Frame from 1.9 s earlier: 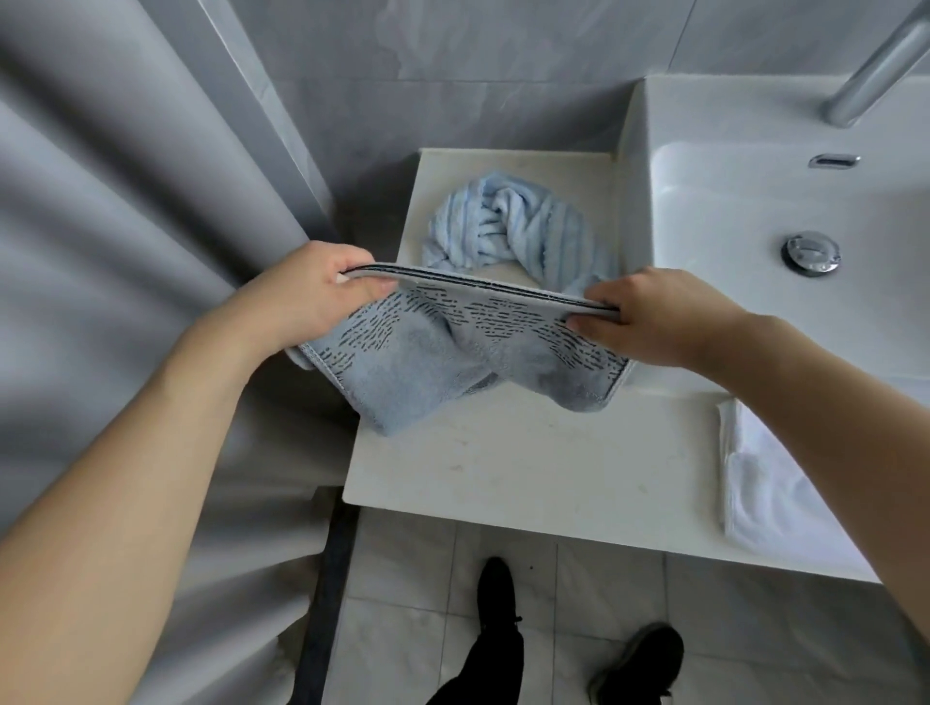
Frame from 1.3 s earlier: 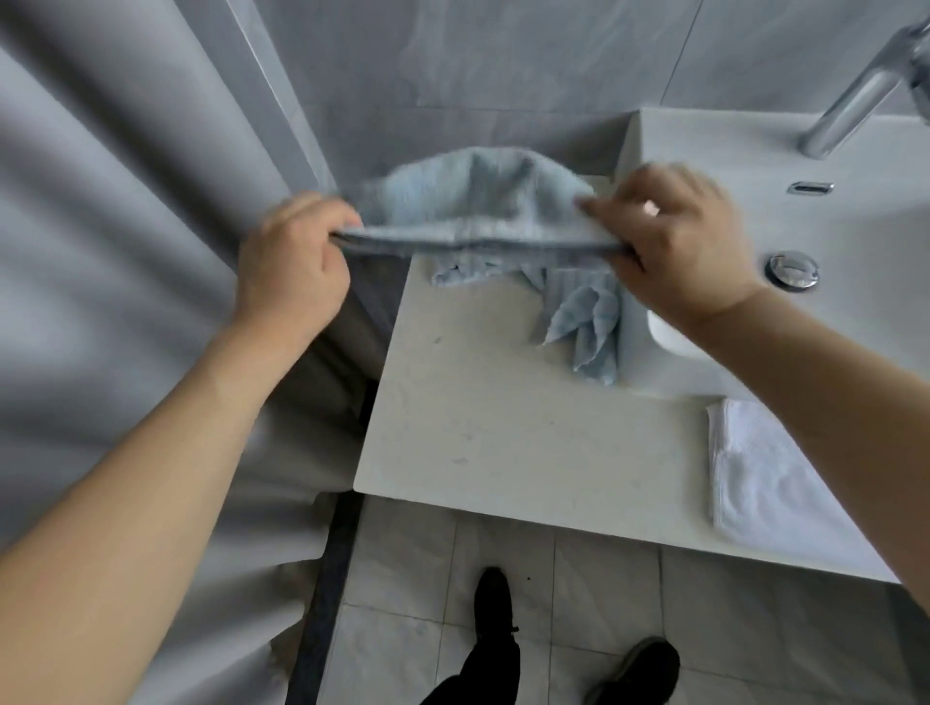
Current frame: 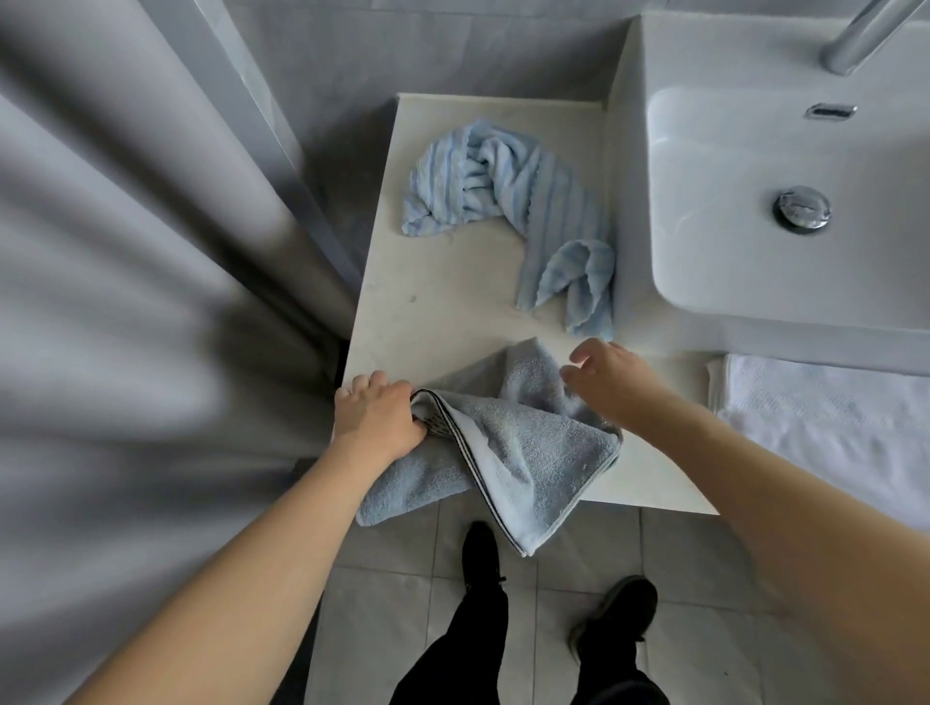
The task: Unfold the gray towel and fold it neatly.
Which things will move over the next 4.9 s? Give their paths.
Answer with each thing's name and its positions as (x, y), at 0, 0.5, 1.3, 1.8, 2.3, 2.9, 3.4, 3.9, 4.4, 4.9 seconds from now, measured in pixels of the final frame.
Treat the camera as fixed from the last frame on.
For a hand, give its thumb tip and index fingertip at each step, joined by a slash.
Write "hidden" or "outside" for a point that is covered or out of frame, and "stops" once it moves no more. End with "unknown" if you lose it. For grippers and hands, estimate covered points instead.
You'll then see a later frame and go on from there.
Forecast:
gray patterned towel: (487, 443) (488, 435) (492, 421) (495, 422) (497, 422) (495, 434) (499, 399) (499, 422) (532, 412) (594, 212)
left hand: (421, 418)/(405, 395) (418, 415)/(407, 396) (414, 419)/(403, 400) (408, 408)/(395, 402) (446, 444)/(437, 441) (431, 444)/(424, 448) (380, 400)/(365, 415) (404, 464)/(406, 471) (393, 392)/(416, 386) (257, 217)/(275, 165)
right hand: (560, 365)/(571, 360) (537, 380)/(535, 382) (515, 482)/(500, 431) (565, 502)/(541, 454) (611, 334)/(608, 345) (540, 346)/(566, 357) (582, 363)/(572, 374) (640, 409)/(623, 411) (683, 379)/(640, 357) (755, 195)/(788, 153)

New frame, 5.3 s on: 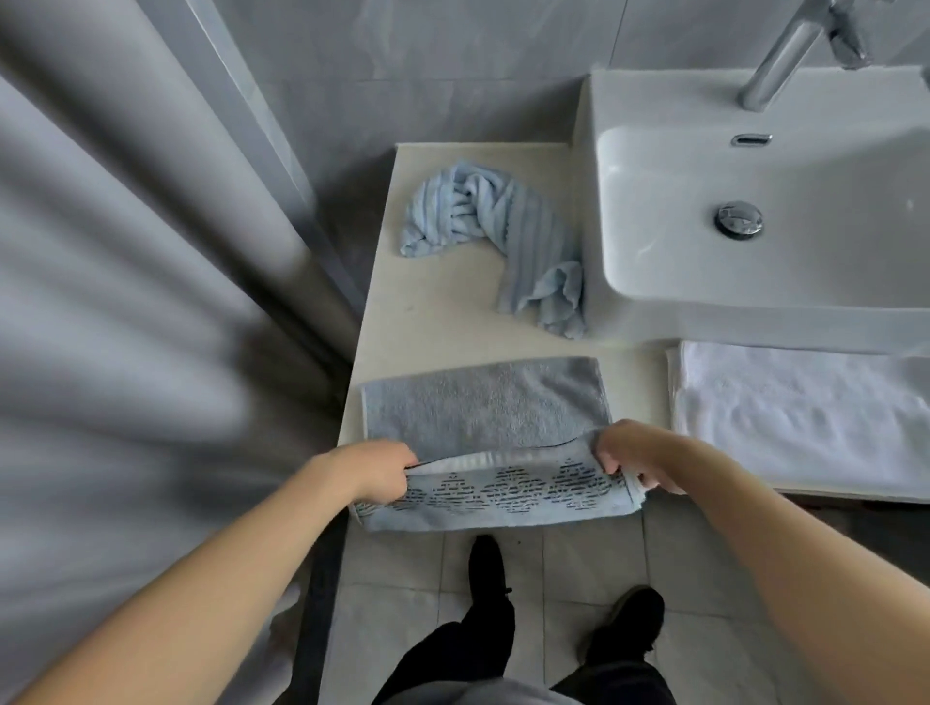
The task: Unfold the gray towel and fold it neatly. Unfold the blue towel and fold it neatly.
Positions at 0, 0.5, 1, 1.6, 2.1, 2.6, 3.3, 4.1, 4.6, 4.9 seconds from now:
gray patterned towel: (491, 448) (503, 451) (512, 451) (516, 398) (516, 404) (518, 396) stops
blue striped towel: (501, 225) (501, 225) (501, 225) (501, 225) (501, 225) (501, 225) (501, 220) (457, 236) (457, 236) (451, 215)
left hand: (386, 476)/(398, 490) (407, 429)/(401, 429) (407, 455)/(406, 452) (451, 322)/(434, 327) (420, 339)/(413, 347) (486, 381)/(480, 355) (452, 323)/(457, 307) (408, 282)/(412, 286) (423, 279)/(409, 286) (401, 220)/(406, 218)
right hand: (617, 471)/(598, 460) (579, 418)/(584, 420) (588, 407)/(595, 416) (618, 374)/(610, 387) (640, 395)/(641, 392) (557, 396)/(578, 360) (539, 320)/(567, 286) (528, 302)/(528, 285) (517, 291)/(525, 285) (560, 227)/(559, 228)

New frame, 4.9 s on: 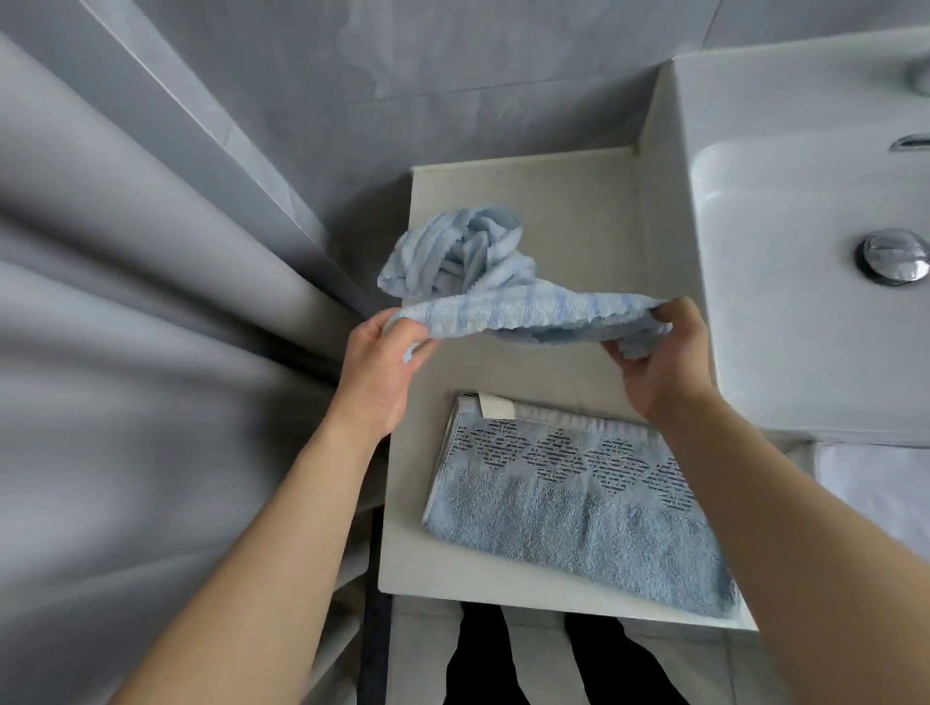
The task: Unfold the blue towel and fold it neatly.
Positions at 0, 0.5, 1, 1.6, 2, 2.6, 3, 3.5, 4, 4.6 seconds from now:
blue striped towel: (491, 288) (476, 249) (453, 305) (516, 397) (504, 120) (506, 393) (509, 371) (517, 376) (526, 355) (526, 351)
left hand: (429, 331)/(435, 322) (321, 198)/(330, 199) (311, 307)/(319, 326) (476, 327)/(473, 333) (417, 188)/(391, 176) (425, 542)/(435, 526) (394, 273)/(396, 284) (437, 299)/(435, 286) (436, 287)/(431, 280) (414, 243)/(404, 228)
right hand: (647, 313)/(649, 323) (643, 88)/(647, 123) (553, 253)/(574, 287) (566, 378)/(568, 379) (626, 177)/(632, 162) (585, 448)/(614, 457) (552, 294)/(557, 307) (601, 259)/(615, 244) (594, 216)/(603, 215) (597, 201)/(601, 204)

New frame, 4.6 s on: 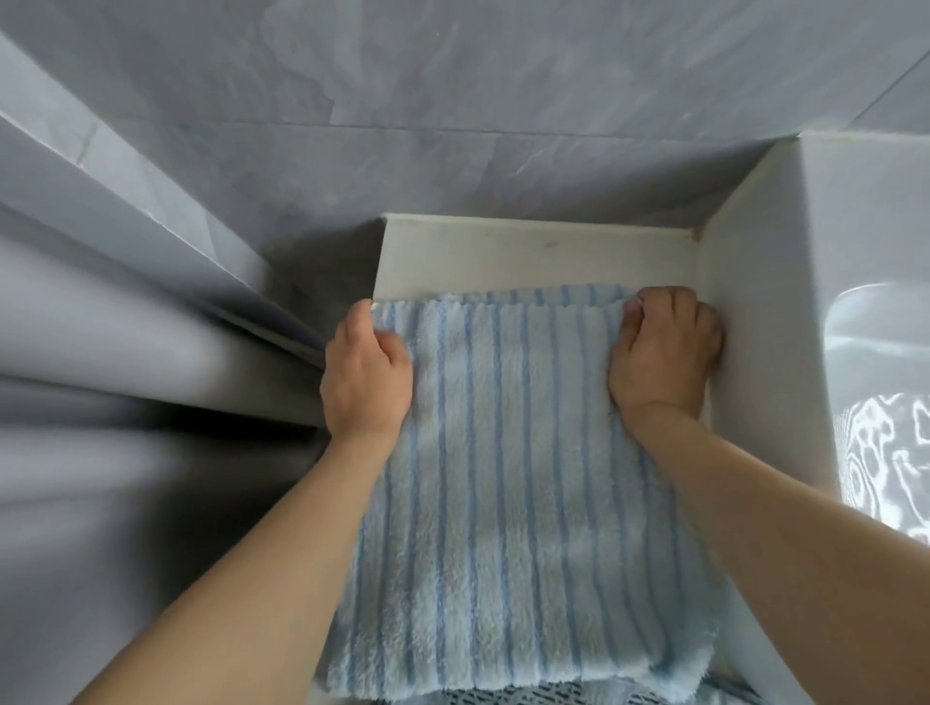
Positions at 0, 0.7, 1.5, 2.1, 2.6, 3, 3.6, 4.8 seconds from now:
blue striped towel: (520, 491) (519, 473) (450, 426) (524, 674) (536, 613) (538, 610) (534, 605) (536, 597)
left hand: (378, 333)/(367, 305) (392, 304)/(378, 312) outside outside (453, 427)/(445, 392) (429, 424)/(419, 418) (436, 417)/(416, 403) (431, 416)/(418, 415)
right hand: (642, 307)/(644, 308) (643, 284)/(641, 286) (840, 142)/outside outside (594, 390)/(607, 390) (643, 388)/(641, 377) (617, 386)/(644, 357) (608, 388)/(592, 367)

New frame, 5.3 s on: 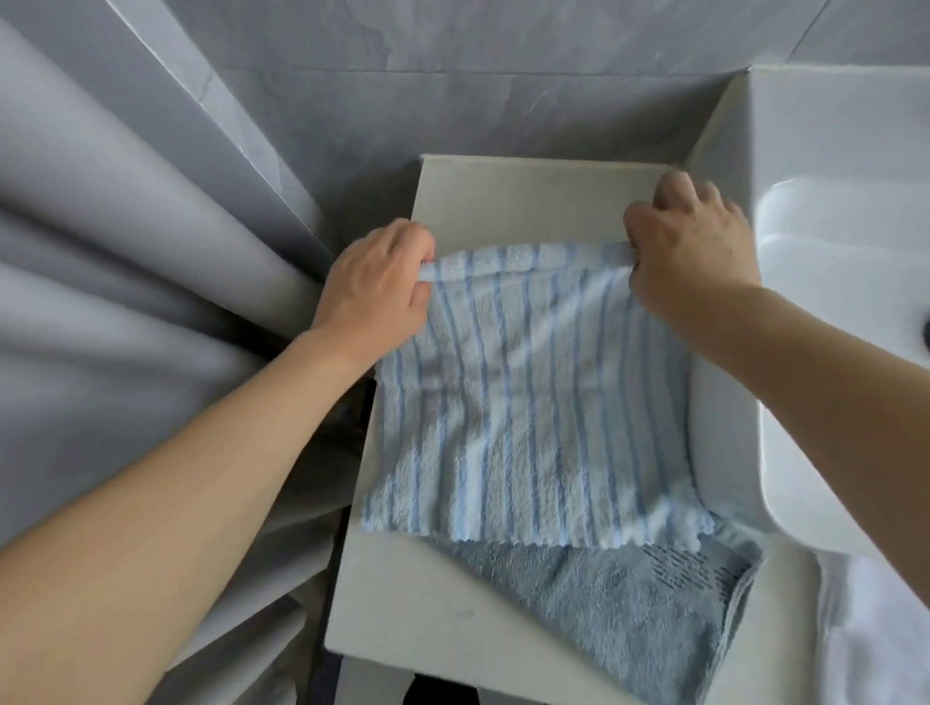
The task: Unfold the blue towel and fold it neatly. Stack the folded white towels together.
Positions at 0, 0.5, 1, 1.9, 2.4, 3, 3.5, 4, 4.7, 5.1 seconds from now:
blue striped towel: (535, 395) (526, 452) (526, 446) (536, 304) (541, 302) (534, 309) (536, 294) (517, 287) (517, 287) hidden
left hand: (407, 277)/(417, 268) (417, 525)/(427, 517) (400, 516)/(426, 500) (418, 225)/(410, 200) (465, 244)/(418, 224) (442, 250)/(420, 249) (467, 271)/(435, 253) (812, 634)/(754, 585) outside outside
right hand: (654, 249)/(648, 232) (654, 530)/(624, 504) (634, 543)/(606, 473) (624, 260)/(648, 214) (573, 292)/(630, 259) (597, 286)/(629, 259) (579, 439)/(584, 388) outside outside outside

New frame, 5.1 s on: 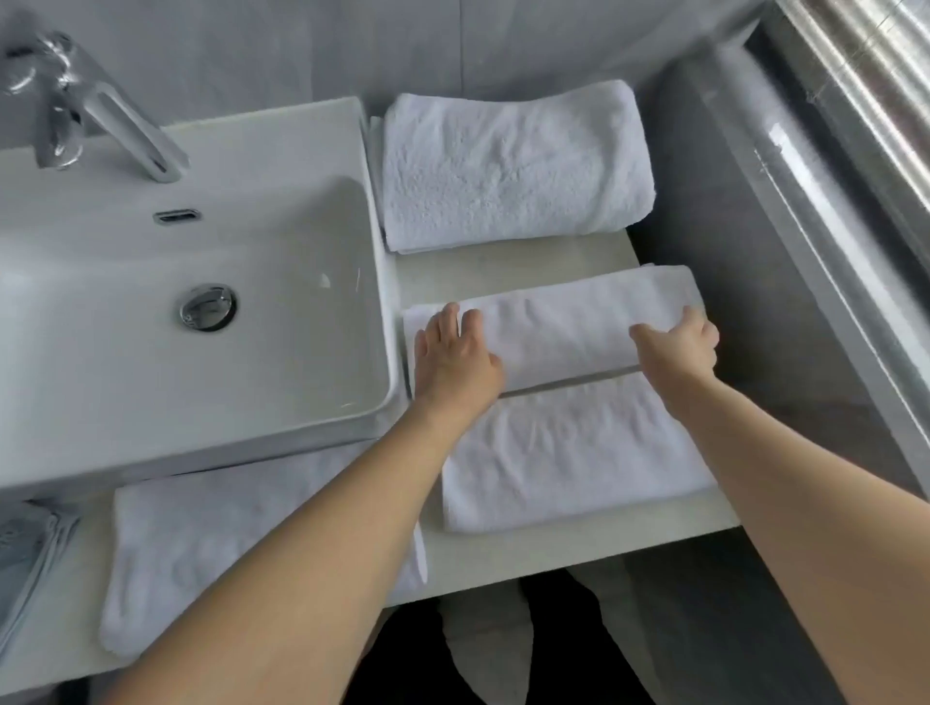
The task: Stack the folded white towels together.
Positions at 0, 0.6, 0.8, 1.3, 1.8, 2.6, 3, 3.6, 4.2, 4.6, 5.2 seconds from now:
long folded white towel: (559, 331) (562, 326) (577, 274) (539, 135) (531, 139) (580, 110) stops
small folded white towel: (574, 454) (574, 454) (574, 454) (574, 454) (574, 454) (574, 454) (575, 449) (577, 264) (527, 132) (527, 135) (533, 124)
left hand: (481, 356)/(468, 319) (489, 313)/(483, 299) (493, 253)/(493, 237) (464, 109)/(456, 91) (474, 108)/(460, 121) (490, 126)/(471, 88) (517, 419)/(505, 386) (496, 195)/(491, 203) (476, 128)/(472, 98) (511, 157)/(487, 100) (472, 160)/(475, 150)
right hand: (642, 328)/(691, 308) (640, 280)/(673, 276) (677, 231)/(707, 232) (617, 87)/(666, 45) (577, 105)/(601, 89) (673, 152)/(692, 110) (627, 402)/(622, 345) (662, 207)/(658, 217) (573, 117)/(572, 84) (568, 123)/(573, 82) (568, 106)/(572, 64)

